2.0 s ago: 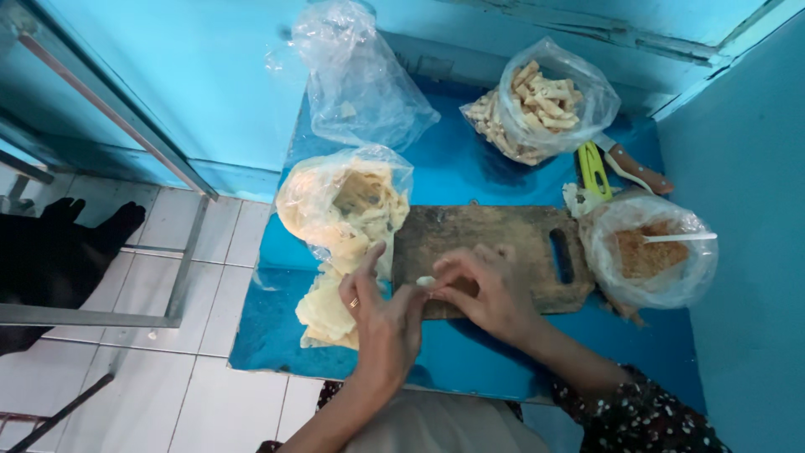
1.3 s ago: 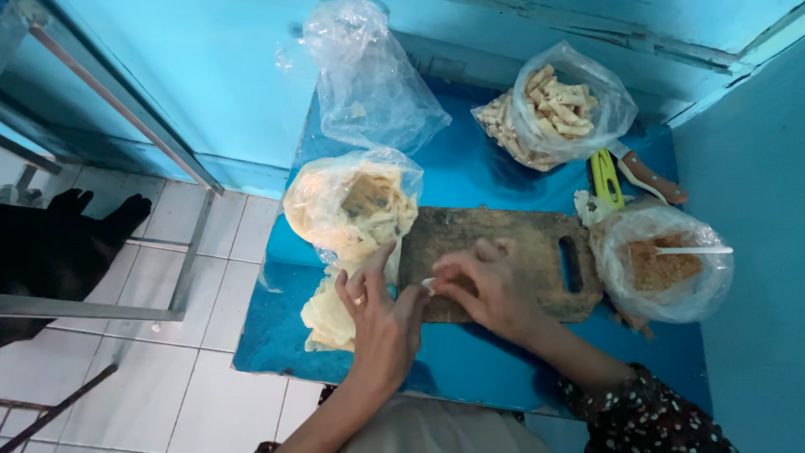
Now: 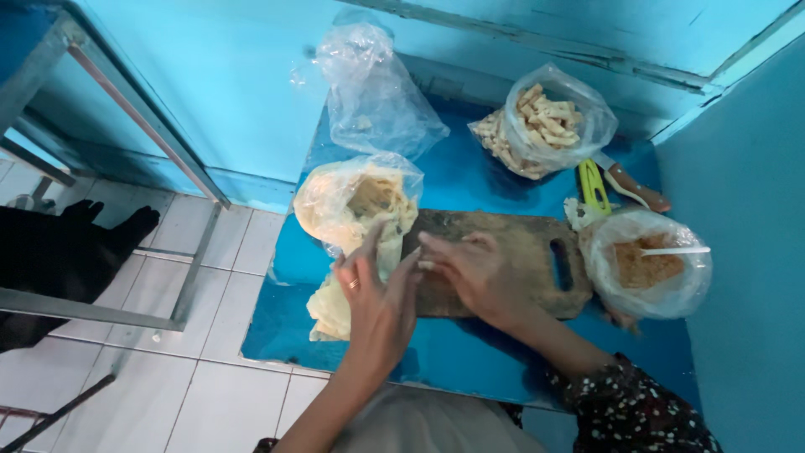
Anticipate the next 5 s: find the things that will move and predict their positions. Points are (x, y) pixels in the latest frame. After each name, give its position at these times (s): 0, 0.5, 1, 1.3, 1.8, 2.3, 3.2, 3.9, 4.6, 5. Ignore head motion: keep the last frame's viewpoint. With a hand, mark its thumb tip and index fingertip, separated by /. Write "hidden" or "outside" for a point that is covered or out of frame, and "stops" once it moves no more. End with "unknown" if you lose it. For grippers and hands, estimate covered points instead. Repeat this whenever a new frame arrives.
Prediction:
small rolled pastry: (426, 264) (455, 283) (456, 278) (460, 281) (458, 286) (461, 261) hidden hidden hidden hidden
stack of pale pastry wrappers: (328, 308) (328, 308) (328, 308) (328, 308) (328, 308) (328, 308) (345, 305) (443, 281) (525, 261) (518, 249)
bunch of pastry wrapper strips: hidden (377, 263) (377, 263) (377, 263) (377, 263) (377, 263) (377, 263) (377, 263) (375, 276) (445, 176)
left hand: (413, 279)/(416, 251) (446, 289)/(446, 274) (443, 287)/(445, 273) (444, 294)/(448, 278) (447, 303)/(457, 286) (444, 300)/(440, 257) (318, 307)/(311, 302) (341, 288)/(323, 272) (361, 295)/(364, 271) (440, 167)/(450, 145)
right hand: (436, 271)/(423, 234) (468, 284)/(464, 221) (474, 282)/(482, 218) (490, 269)/(490, 217) (473, 290)/(486, 223) (478, 256)/(482, 198) (384, 339)/(351, 318) (464, 276)/(451, 233) (535, 268)/(539, 216) (525, 268)/(529, 215)

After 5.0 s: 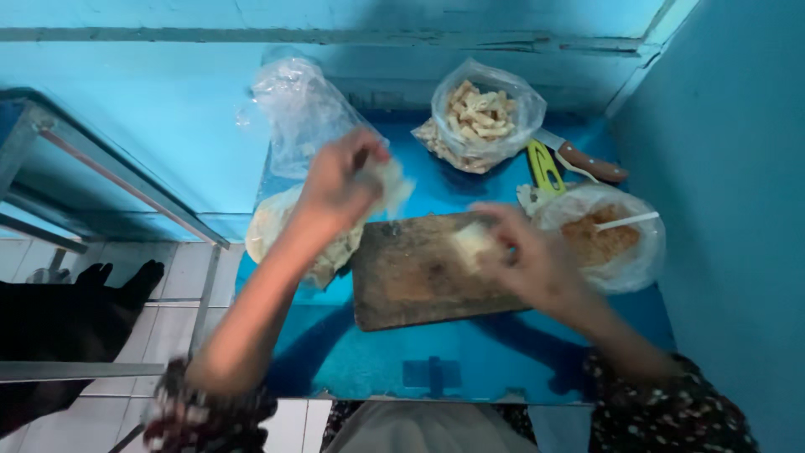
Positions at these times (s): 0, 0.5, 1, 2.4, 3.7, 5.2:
stack of pale pastry wrappers: (473, 245) (484, 223) (466, 293) (466, 194) hidden (417, 176)
thin layered pastry wrapper: hidden hidden hidden hidden (426, 186) (416, 204)
left hand: (375, 181)/(380, 157) (377, 211)/(396, 178) (352, 288)/(359, 256) (321, 361)/(324, 346) (391, 173)/(432, 200) (406, 203)/(413, 180)
right hand: (481, 264)/(475, 211) (487, 231)/(484, 183) (484, 289)/(477, 240) (482, 197)/(488, 146) (448, 188)/(447, 149) (436, 222)/(433, 190)

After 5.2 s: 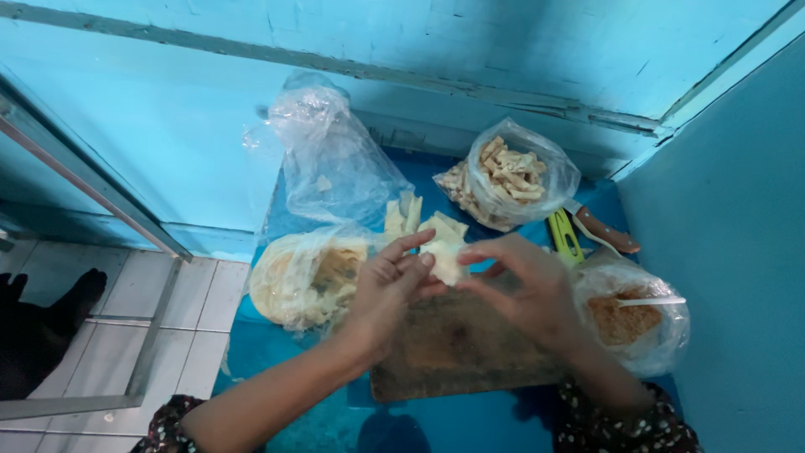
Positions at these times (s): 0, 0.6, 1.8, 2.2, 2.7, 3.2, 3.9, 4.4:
thin layered pastry wrapper: (443, 259) (446, 260) (433, 254) (427, 248) (432, 255) (425, 253) (410, 223) (355, 281)
triangular pastry wrapper: hidden hidden hidden hidden hidden hidden (519, 213) (420, 300)
left hand: (430, 256)/(435, 230) (437, 268)/(421, 223) (435, 262)/(422, 225) (429, 259)/(416, 218) (423, 257)/(416, 220) (425, 256)/(409, 212) (393, 222)/(385, 191) (332, 290)/(331, 248)
right hand: (465, 283)/(468, 251) (466, 265)/(468, 230) (459, 263)/(467, 223) (442, 270)/(465, 220) (461, 245)/(474, 212) (444, 271)/(470, 224) (548, 215)/(562, 188) (454, 299)/(455, 261)

